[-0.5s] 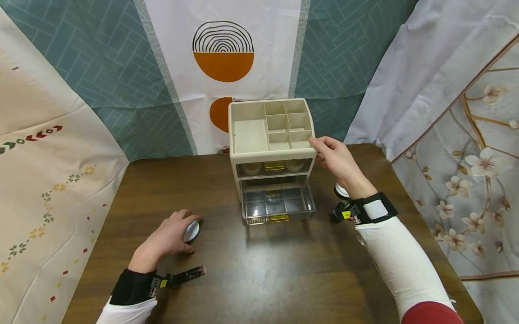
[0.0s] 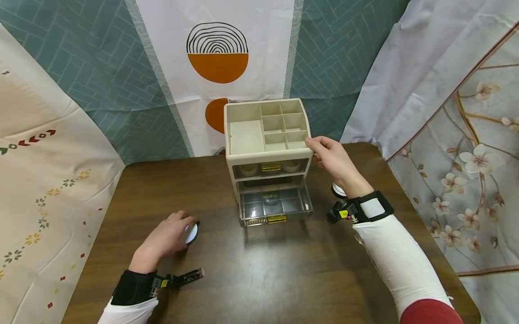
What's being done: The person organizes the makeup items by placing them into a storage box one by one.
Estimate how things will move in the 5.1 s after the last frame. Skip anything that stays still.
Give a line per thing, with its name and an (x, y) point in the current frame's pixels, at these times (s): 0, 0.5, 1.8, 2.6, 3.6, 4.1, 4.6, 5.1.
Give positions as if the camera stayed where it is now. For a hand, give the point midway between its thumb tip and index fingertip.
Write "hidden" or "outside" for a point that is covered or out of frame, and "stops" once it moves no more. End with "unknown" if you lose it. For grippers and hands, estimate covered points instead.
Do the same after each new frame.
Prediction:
round silver compact: (189, 233) (206, 217) (291, 200) stops
left hand: (190, 236) (211, 218) (292, 202) (296, 195) (231, 135) (223, 139) (227, 149) (229, 150)
right hand: (305, 143) (305, 143) (305, 143) (304, 143) (313, 144) (317, 146) (331, 163) (332, 183)

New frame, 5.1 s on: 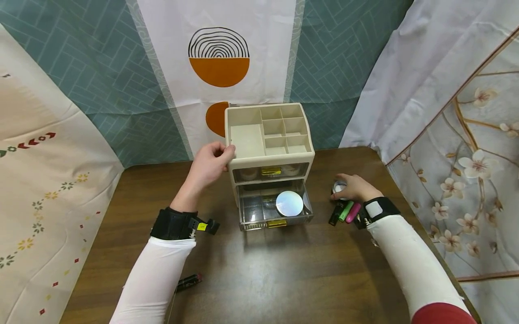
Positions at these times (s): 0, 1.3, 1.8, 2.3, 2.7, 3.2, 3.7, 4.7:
clear drawer with gold handle: (276, 210) (276, 210) (276, 210) (276, 210) (276, 210) (276, 210) (276, 210) (273, 197)
round silver compact: (289, 203) (289, 203) (289, 203) (289, 203) (289, 203) (289, 203) (289, 203) (285, 188)
round powder jar with clear lid: (341, 188) (338, 182) (322, 195) (274, 198) (258, 204) (254, 208) (256, 208) (255, 193)
right hand: (332, 187) (332, 181) (311, 194) (265, 198) (247, 205) (244, 205) (270, 233) (270, 210)

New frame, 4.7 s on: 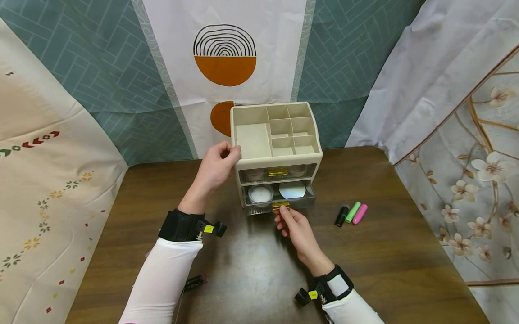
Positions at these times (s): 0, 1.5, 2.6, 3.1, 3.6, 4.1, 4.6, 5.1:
clear divided drawer with gold handle: hidden (275, 200) (278, 220) stops
pink lip balm tube: (360, 213) (360, 213) (360, 213) (360, 213) (360, 215) (366, 219) (318, 210) (260, 215)
right hand: (276, 211) (272, 202) (280, 237) (371, 203) (367, 208) (368, 213) (315, 200) (253, 209)

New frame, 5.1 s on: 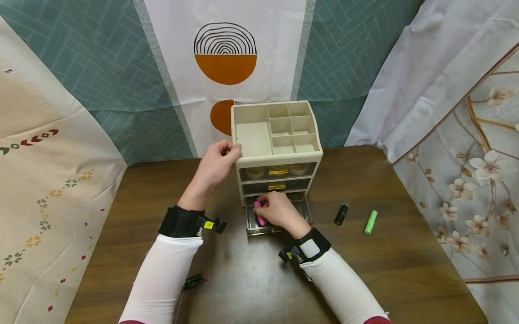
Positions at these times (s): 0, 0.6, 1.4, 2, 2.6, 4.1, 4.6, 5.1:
green lip balm tube: (371, 222) (371, 222) (371, 222) (418, 244) (388, 225) (258, 214) stops
right hand: (253, 207) (248, 211) (407, 217) (419, 234) (386, 213) (254, 210) (254, 208) (287, 199)

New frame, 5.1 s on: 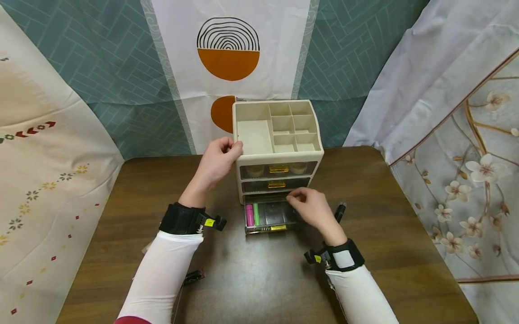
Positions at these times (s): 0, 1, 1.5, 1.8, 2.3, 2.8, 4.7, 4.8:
black lip balm tube: (340, 212) (343, 209) (342, 211) (342, 212) (344, 213) (315, 205) (266, 214) (266, 214)
right hand: (286, 197) (340, 206) (342, 206) (343, 206) (344, 207) (310, 197) (321, 143) (320, 143)

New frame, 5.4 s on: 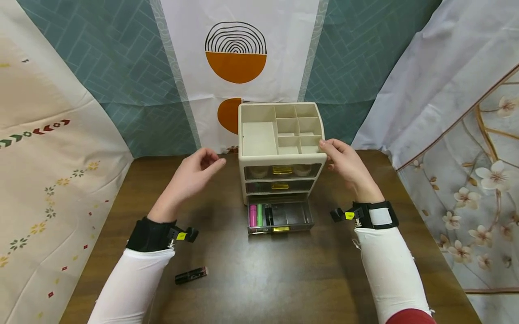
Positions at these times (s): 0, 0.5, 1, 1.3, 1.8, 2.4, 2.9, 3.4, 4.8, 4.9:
black lipstick with reddish end: (191, 275) (191, 275) (198, 264) (225, 238) (284, 208) (302, 211) stops
left hand: (219, 165) (193, 260) (194, 270) (222, 246) (283, 208) (298, 213) (299, 205) (301, 205) (167, 237) (164, 242)

